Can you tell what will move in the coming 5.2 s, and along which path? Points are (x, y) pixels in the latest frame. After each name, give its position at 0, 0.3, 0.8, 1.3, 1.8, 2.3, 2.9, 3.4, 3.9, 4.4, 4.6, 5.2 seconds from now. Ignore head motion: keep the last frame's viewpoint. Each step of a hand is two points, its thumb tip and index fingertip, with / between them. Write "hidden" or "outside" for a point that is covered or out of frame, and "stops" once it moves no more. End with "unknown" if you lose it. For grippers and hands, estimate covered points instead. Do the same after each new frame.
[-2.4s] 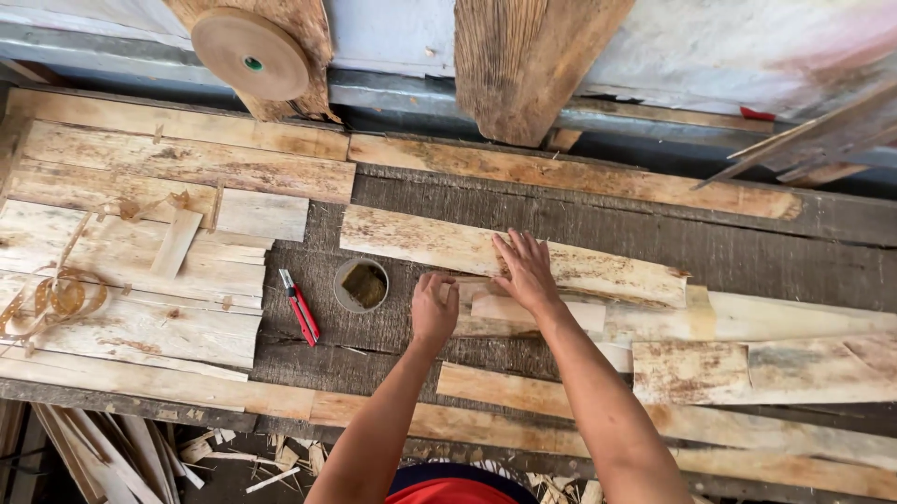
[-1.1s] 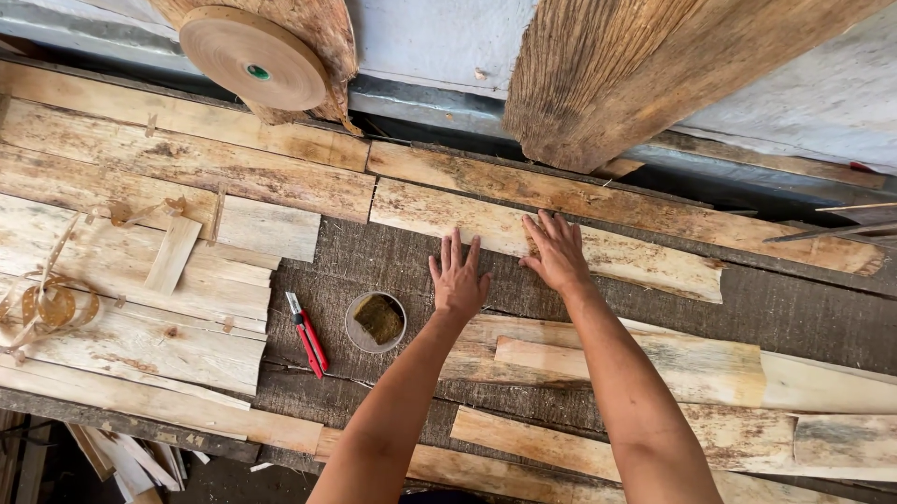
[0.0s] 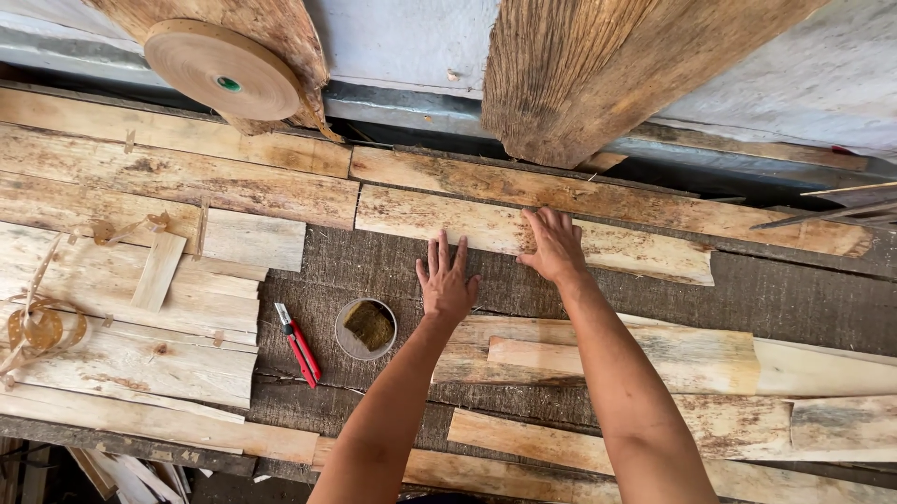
right hand: (517, 265)/(526, 209) (519, 264)/(525, 209) (524, 262)/(530, 204) (521, 259)/(529, 210) (560, 245)/(573, 247) (583, 246)/(596, 257) (579, 251)/(596, 257) stops

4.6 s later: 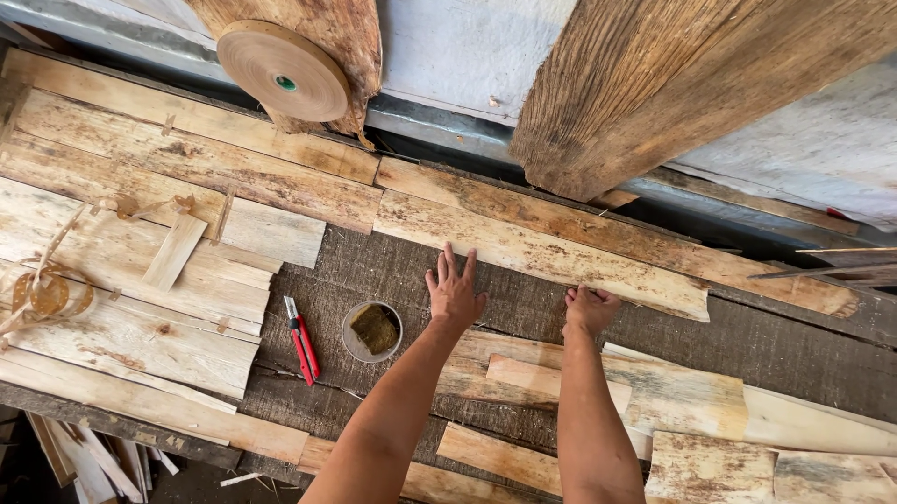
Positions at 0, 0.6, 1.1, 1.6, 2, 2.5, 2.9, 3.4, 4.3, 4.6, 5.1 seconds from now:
red utility knife: (301, 340) (301, 340) (301, 340) (301, 340) (301, 340) (301, 330) (302, 320) (480, 328) (560, 313) (566, 305) (567, 283)
left hand: (483, 295)/(470, 246) (486, 296)/(473, 247) (488, 295)/(474, 247) (466, 312)/(461, 295) (374, 348)/(370, 348) (320, 346)/(296, 337) (312, 333)/(302, 325) (467, 357)/(462, 341) (523, 308)/(536, 275) stops
right hand: (583, 288)/(598, 291) (584, 287)/(598, 293) (590, 294)/(600, 294) (542, 312)/(546, 310) (452, 343)/(452, 346) (423, 366)/(424, 364) (419, 369)/(421, 367) (471, 334)/(469, 337) (551, 316)/(554, 314) (559, 310)/(577, 293) (558, 292)/(584, 270)

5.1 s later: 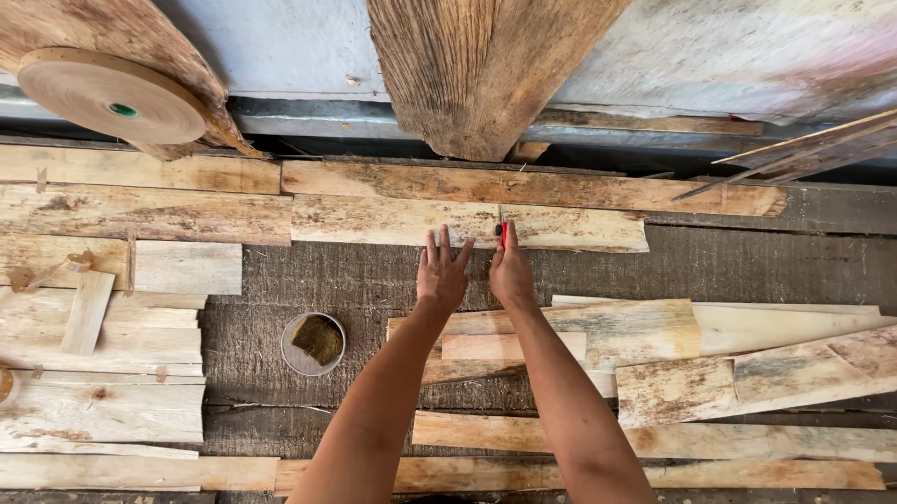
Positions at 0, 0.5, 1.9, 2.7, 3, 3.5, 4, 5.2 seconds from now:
red utility knife: (505, 237) (504, 233) (500, 233) (498, 244) (497, 257) (496, 269) (500, 274) (502, 233)
right hand: (498, 248)/(518, 220) (497, 247)/(517, 217) (493, 251)/(514, 218) (489, 263)/(510, 232) (490, 274)/(510, 244) (491, 287)/(511, 260) (494, 293)/(512, 265) (497, 249)/(514, 214)

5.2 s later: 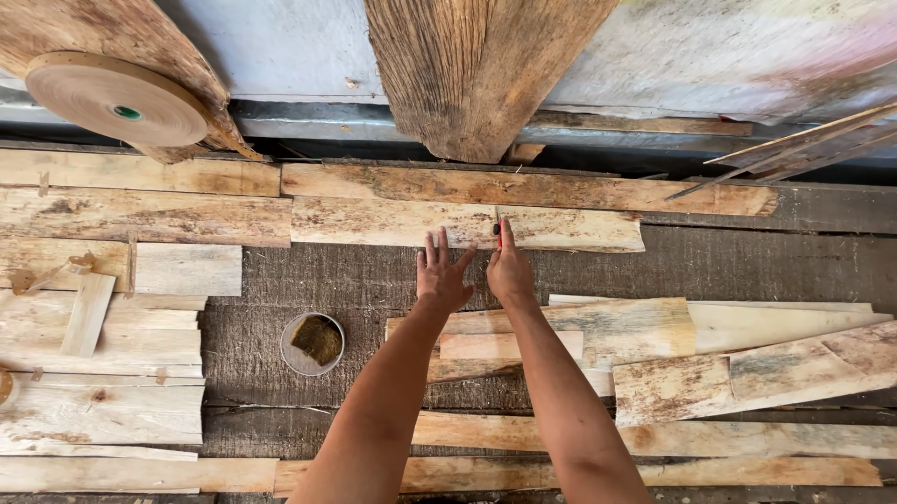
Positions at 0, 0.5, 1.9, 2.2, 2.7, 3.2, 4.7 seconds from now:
red utility knife: (500, 235) (501, 236) (497, 240) (494, 246) (493, 266) (499, 285) (499, 232)
right hand: (495, 251)/(512, 216) (495, 251)/(513, 217) (489, 259)/(506, 224) (488, 265)/(505, 230) (486, 285)/(504, 253) (492, 302)/(510, 268) (492, 249)/(511, 216)

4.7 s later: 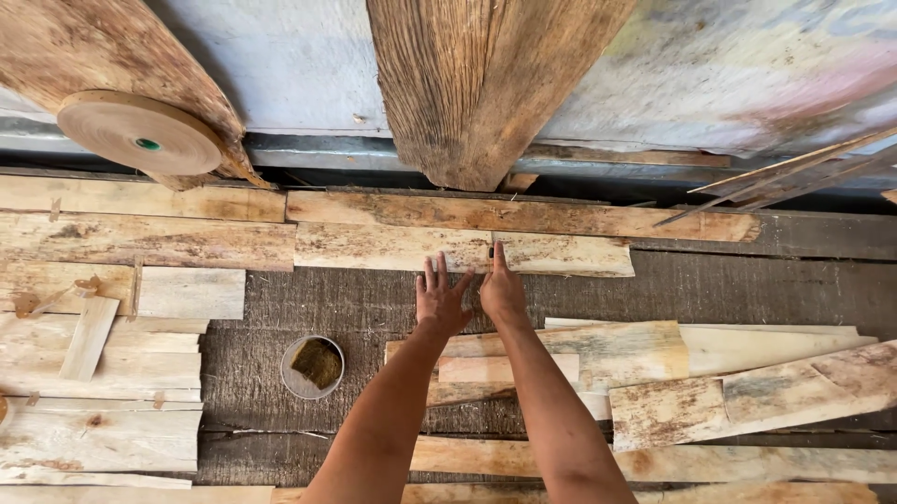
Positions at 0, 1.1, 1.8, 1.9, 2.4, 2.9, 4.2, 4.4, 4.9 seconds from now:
long pale speckled veneer strip: (432, 248) (432, 252) (431, 249) (429, 248) (431, 248) (428, 248) (394, 250) stops
short speckled veneer piece: hidden hidden hidden hidden hidden hidden (568, 282) (561, 297) (536, 314)
red utility knife: (493, 255) (493, 314) (500, 261) (503, 261) (580, 274) (591, 274) (599, 305) (593, 315) (576, 325)
left hand: (475, 315)/(471, 265) (475, 314)/(473, 266) (474, 314)/(472, 267) (473, 314)/(472, 267) (470, 310)/(472, 265) (470, 310)/(471, 263) (471, 308)/(473, 265) (463, 291)/(465, 264) (461, 312)/(455, 294)
right hand: (487, 271)/(504, 239) (488, 334)/(505, 303) (496, 273)/(505, 255) (494, 273)/(504, 259) (559, 270)/(569, 272) (562, 269)/(581, 276) (572, 299)/(593, 298) (567, 313)/(584, 310) (557, 327)/(566, 331)

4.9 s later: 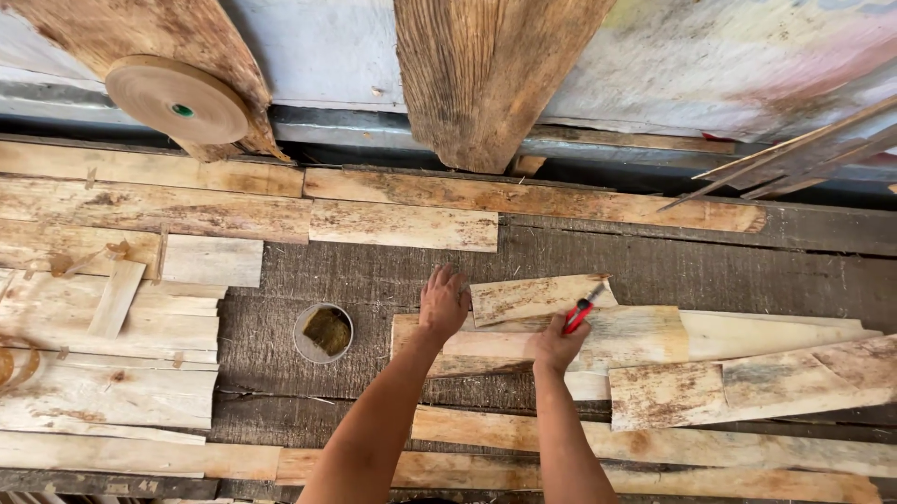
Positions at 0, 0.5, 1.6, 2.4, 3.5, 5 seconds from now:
red utility knife: (580, 312) (513, 262) (511, 279) (489, 312) (455, 353) (419, 364)
left hand: (467, 292)/(463, 275) (481, 268)/(485, 236) (475, 270)/(480, 238) (442, 327)/(440, 310) (355, 363)/(351, 381) (332, 349)/(326, 359)
right hand: (561, 313)/(570, 318) (508, 274)/(524, 246) (508, 290)/(513, 281) (490, 325)/(492, 313) (444, 359)/(460, 359) (404, 360)/(407, 366)

